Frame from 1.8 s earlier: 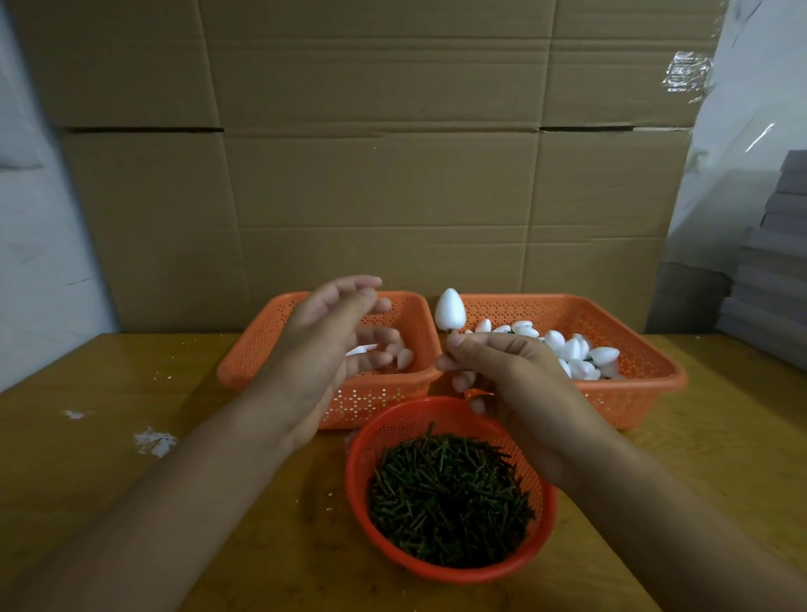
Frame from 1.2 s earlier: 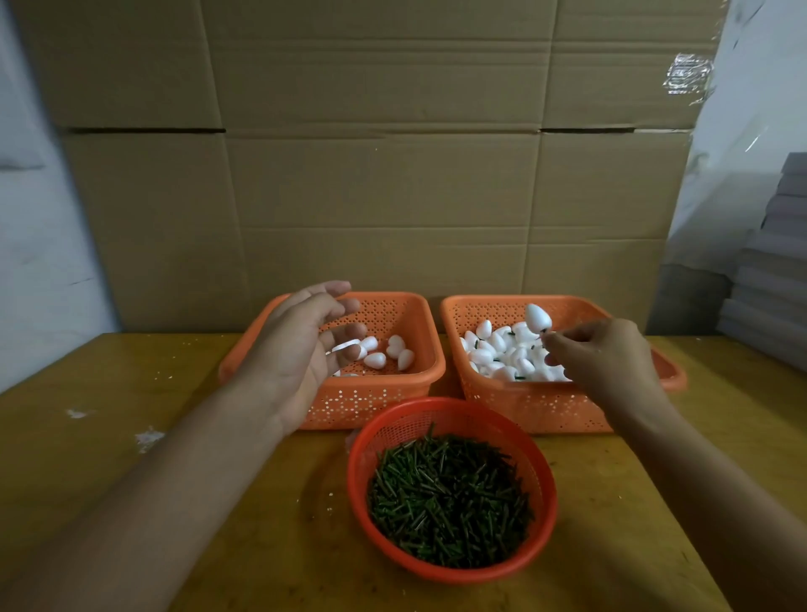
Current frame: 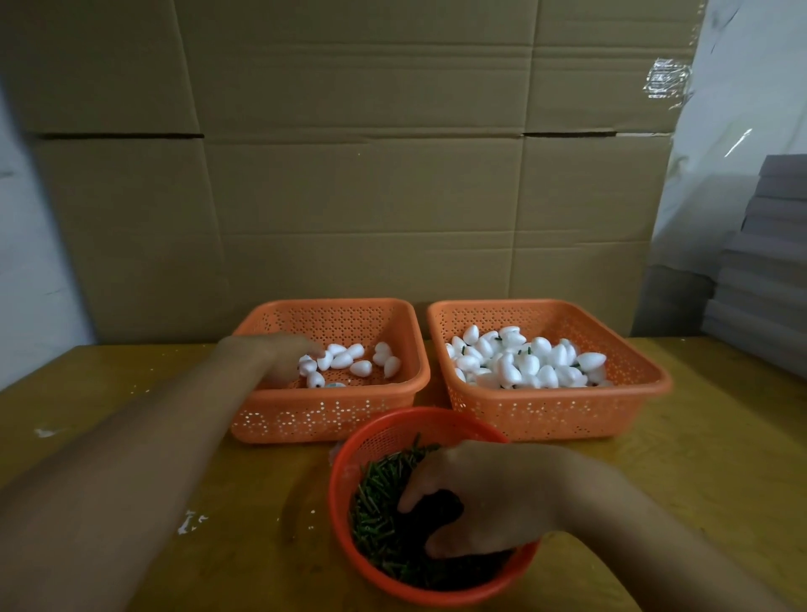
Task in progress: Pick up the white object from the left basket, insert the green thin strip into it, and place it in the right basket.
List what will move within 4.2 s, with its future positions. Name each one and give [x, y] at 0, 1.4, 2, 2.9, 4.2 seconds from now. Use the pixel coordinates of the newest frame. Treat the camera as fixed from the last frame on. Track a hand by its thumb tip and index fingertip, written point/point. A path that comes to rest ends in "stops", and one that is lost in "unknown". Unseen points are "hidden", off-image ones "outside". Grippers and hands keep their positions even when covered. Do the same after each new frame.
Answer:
white foam bud: hidden [375, 356] [378, 358] [367, 335] [380, 348]
left hand: [318, 366]/[326, 373] [385, 377]/[384, 338] [386, 353]/[385, 354] [357, 309]/[390, 336] [384, 360]/[386, 328]
right hand: [422, 538]/[389, 497] [423, 530]/[392, 495] [423, 495]/[401, 480] [424, 486]/[402, 481] [426, 369]/[414, 353]

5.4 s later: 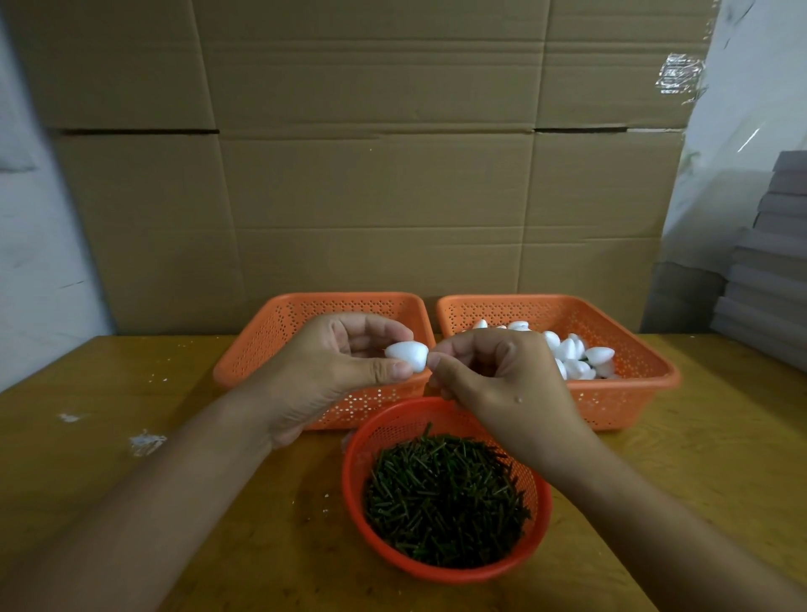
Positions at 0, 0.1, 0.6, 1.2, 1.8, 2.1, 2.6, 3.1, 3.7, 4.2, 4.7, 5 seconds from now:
white foam bud: [407, 355] [408, 354] [409, 354] [402, 347] [417, 344] [428, 332] [420, 340] [417, 339] [418, 337] stops
left hand: [417, 372]/[419, 339] [418, 370]/[420, 338] [421, 374]/[419, 341] [410, 363]/[414, 333] [415, 358]/[415, 317] [416, 351]/[419, 318] [420, 351]/[427, 324] [409, 350]/[428, 328] [422, 354]/[427, 319] [421, 345]/[425, 320] [416, 347]/[422, 324] [410, 334]/[416, 318]
right hand: [430, 358]/[432, 379] [431, 356]/[431, 376] [433, 355]/[431, 373] [435, 356]/[431, 351] [417, 374]/[413, 392] [415, 363]/[418, 380] [414, 368]/[414, 393] [411, 370]/[410, 395] [413, 366]/[412, 385] [410, 366]/[409, 382] [412, 362]/[409, 380] [417, 357]/[410, 379]

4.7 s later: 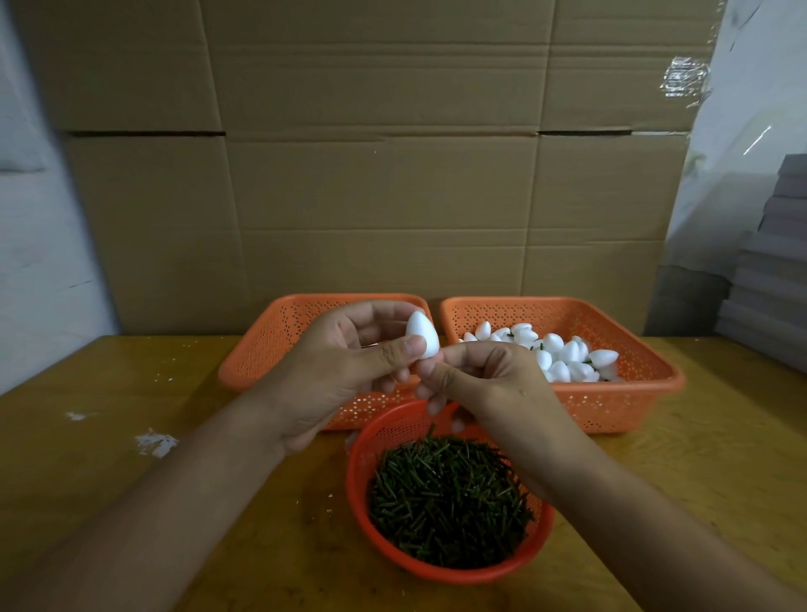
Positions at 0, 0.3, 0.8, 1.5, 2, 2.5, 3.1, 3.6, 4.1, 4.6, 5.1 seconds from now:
white foam bud: [422, 334] [423, 333] [449, 321] hidden hidden hidden hidden hidden hidden hidden hidden
white foam bud: hidden hidden hidden hidden hidden hidden hidden hidden hidden [348, 303] [394, 319]
left hand: [422, 349]/[426, 325] [415, 335]/[421, 320] [375, 323]/[395, 316] [368, 334]/[379, 315] [318, 323]/[335, 310] [293, 333]/[306, 326] [313, 370]/[319, 344] [320, 370]/[309, 367] [314, 372]/[311, 378] [354, 316]/[361, 299] [399, 341]/[405, 308]
right hand: [417, 363]/[414, 381] [422, 358]/[415, 380] [443, 343]/[436, 353] [549, 318]/[536, 324] [447, 410]/[436, 405] [449, 527]/[415, 480] [453, 522]/[417, 478] [452, 524]/[414, 474] stops

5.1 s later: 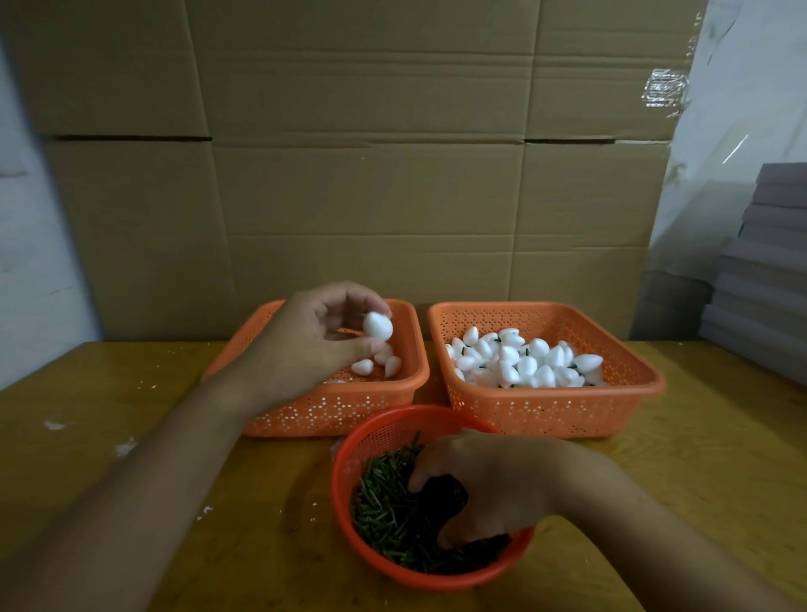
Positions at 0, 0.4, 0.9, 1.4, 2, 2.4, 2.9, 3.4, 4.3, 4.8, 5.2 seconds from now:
white foam bud: [377, 326] [380, 330] [383, 348] [391, 335] [387, 332] [385, 332] [385, 339] [388, 342] [403, 356] [406, 358] [399, 356]
left hand: [383, 347]/[388, 315] [374, 306]/[403, 332] [397, 370]/[389, 338] [397, 341]/[402, 330] [384, 321]/[400, 330] [381, 318]/[401, 329] [385, 337]/[386, 327] [387, 350]/[386, 325] [409, 370]/[408, 338] [411, 375]/[409, 342] [407, 369]/[404, 330]
right hand: [435, 534]/[400, 479] [434, 534]/[404, 486] [432, 533]/[404, 486] [427, 525]/[403, 493] [431, 499]/[421, 499] [411, 446]/[402, 458] [440, 351]/[416, 354] [442, 350]/[436, 350] [440, 346]/[434, 360] [434, 351]/[424, 365] [428, 359]/[421, 370]

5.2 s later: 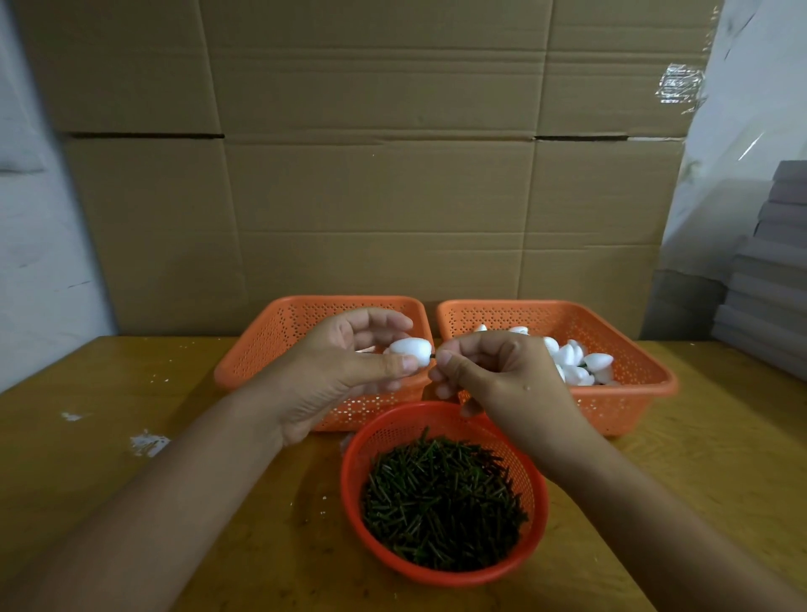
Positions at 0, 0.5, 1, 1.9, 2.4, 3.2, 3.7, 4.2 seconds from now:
white foam bud: [411, 352] [424, 341] [428, 337] [428, 332] [424, 339] [507, 304] [611, 379] [611, 379]
thin green stem: [434, 356] hidden hidden hidden hidden [507, 314] hidden hidden
left hand: [418, 365]/[415, 327] [419, 353]/[417, 311] [431, 352]/[423, 311] [421, 342]/[426, 318] [422, 351]/[429, 328] [395, 325]/[398, 313] [377, 326]/[381, 310] [317, 339]/[327, 324]
right hand: [439, 355]/[432, 366] [418, 368]/[408, 378] [414, 369]/[418, 378] [420, 359]/[414, 375] [417, 367]/[413, 386] [496, 325]/[497, 336] [461, 377]/[448, 369] [432, 525]/[401, 483]

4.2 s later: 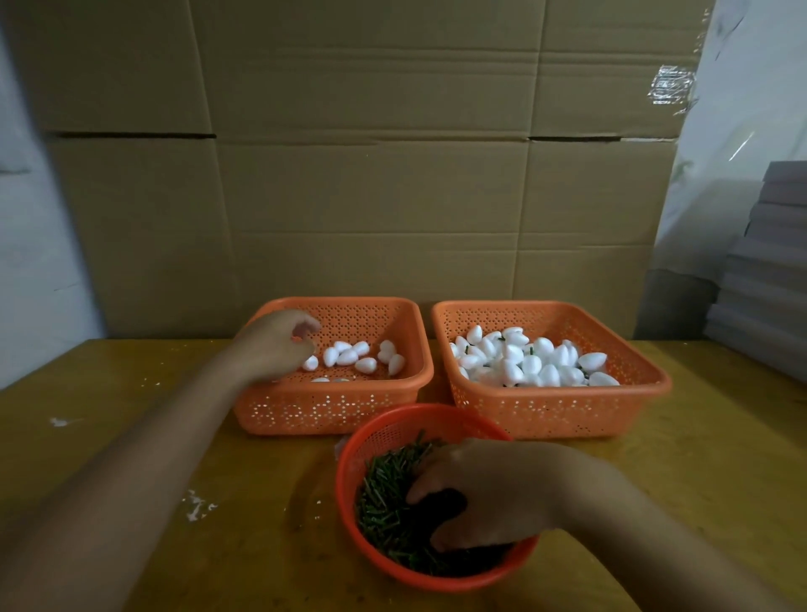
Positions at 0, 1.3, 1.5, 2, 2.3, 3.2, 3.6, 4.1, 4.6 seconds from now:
white foam bud: [310, 363] [316, 346] [361, 324] [395, 333] [387, 353] [395, 369] [400, 348] [383, 330] [403, 336]
left hand: [311, 341]/[321, 326] [320, 348]/[324, 347] [368, 327]/[369, 318] [400, 348]/[417, 312] [406, 369]/[399, 349] [394, 392]/[403, 360] [401, 331]/[420, 348] [381, 312]/[404, 340] [404, 326]/[424, 333]
right hand: [427, 529]/[397, 486] [431, 534]/[405, 485] [431, 532]/[404, 483] [428, 532]/[404, 484] [421, 507]/[405, 491] [422, 487]/[428, 489] [420, 486]/[428, 488] [425, 486]/[426, 486] [446, 348]/[447, 380]

